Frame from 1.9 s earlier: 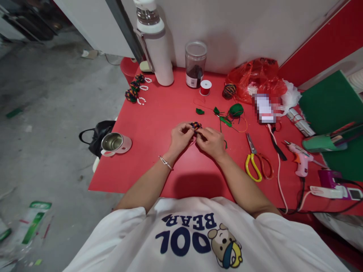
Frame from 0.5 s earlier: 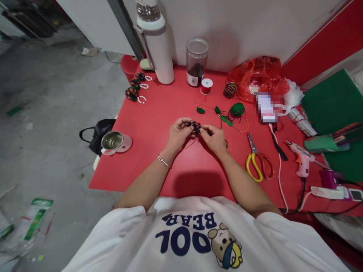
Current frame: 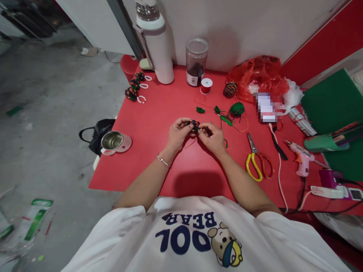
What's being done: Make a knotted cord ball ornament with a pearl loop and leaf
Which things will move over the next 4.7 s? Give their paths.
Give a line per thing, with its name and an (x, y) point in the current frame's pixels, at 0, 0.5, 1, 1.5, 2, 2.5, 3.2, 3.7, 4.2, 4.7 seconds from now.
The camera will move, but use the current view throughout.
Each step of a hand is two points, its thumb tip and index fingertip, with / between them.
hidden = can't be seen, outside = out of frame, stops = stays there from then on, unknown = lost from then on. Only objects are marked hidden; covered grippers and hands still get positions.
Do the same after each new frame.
dark multicolored knotted cord ball with red string: (195, 127) (195, 125) (196, 125) (194, 123) (196, 123) (200, 126) (199, 128) (202, 129) (195, 125) (196, 124)
left hand: (195, 125)/(190, 122) (192, 124)/(191, 122) (193, 129)/(193, 121) (195, 124)/(190, 119) (198, 130)/(194, 120) (197, 125)/(192, 121) (193, 128)/(197, 128) (194, 131)/(196, 133) (191, 124)/(188, 125) (195, 125)/(188, 124)
right hand: (199, 130)/(198, 129) (200, 128)/(199, 125) (202, 128)/(199, 123) (204, 126)/(202, 120) (200, 127)/(201, 124) (198, 128)/(200, 120) (197, 132)/(196, 123) (198, 131)/(196, 128) (198, 129)/(201, 123) (198, 128)/(203, 127)

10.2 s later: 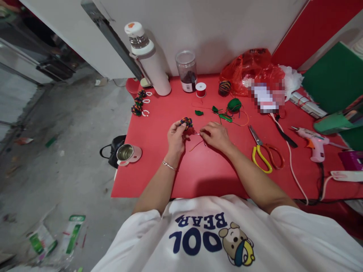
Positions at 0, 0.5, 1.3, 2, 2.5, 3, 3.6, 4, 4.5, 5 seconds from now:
right hand: (202, 131)/(200, 132) (203, 131)/(203, 133) (208, 116)/(213, 119) (205, 118)/(204, 120) (208, 114)/(207, 120) (212, 111)/(210, 118) (202, 123)/(202, 127) (195, 135)/(197, 134) (197, 130)/(201, 135) (195, 133)/(197, 132)

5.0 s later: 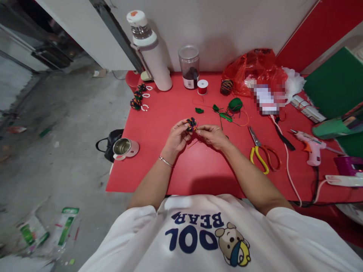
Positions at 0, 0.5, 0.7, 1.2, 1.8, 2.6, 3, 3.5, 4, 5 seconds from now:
dark multicolored knotted cord ball with red string: (191, 125) (191, 124) (187, 123) (185, 121) (185, 124) (189, 125) (189, 127) (188, 124) (187, 124) (196, 124)
right hand: (195, 131)/(197, 130) (199, 128)/(199, 127) (203, 124)/(202, 121) (207, 115)/(205, 118) (202, 149)/(195, 150) (195, 131)/(195, 130) (195, 135)/(195, 135) (203, 125)/(202, 128) (199, 124)/(200, 129) (200, 129)/(199, 120)

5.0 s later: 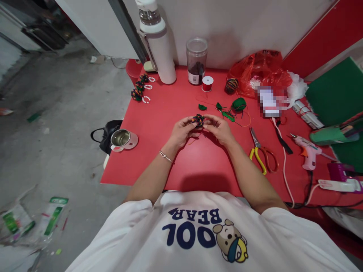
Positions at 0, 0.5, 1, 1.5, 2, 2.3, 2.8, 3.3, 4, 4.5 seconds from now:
right hand: (202, 126)/(202, 117) (201, 126)/(201, 119) (200, 128)/(201, 119) (200, 125)/(203, 128) (199, 126)/(204, 130) (199, 123)/(201, 128) (202, 123)/(203, 128) (203, 119)/(204, 129) (202, 122)/(202, 126) (207, 124)/(202, 119)

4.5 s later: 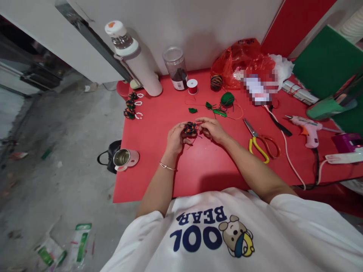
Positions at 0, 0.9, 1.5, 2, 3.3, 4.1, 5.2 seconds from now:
dark multicolored knotted cord ball with red string: (190, 130) (189, 128) (186, 129) (188, 138) (187, 143) stops
left hand: (186, 125)/(189, 123) (188, 129)/(187, 122) (181, 131)/(187, 122) (190, 126)/(190, 131) (191, 129)/(190, 130) (194, 129)/(193, 132) (193, 148)/(189, 136)
right hand: (200, 126)/(195, 121) (201, 127)/(195, 119) (205, 121)/(200, 120) (203, 123)/(201, 125) (198, 125)/(198, 124) (195, 126)/(195, 121) (191, 130)/(188, 126)

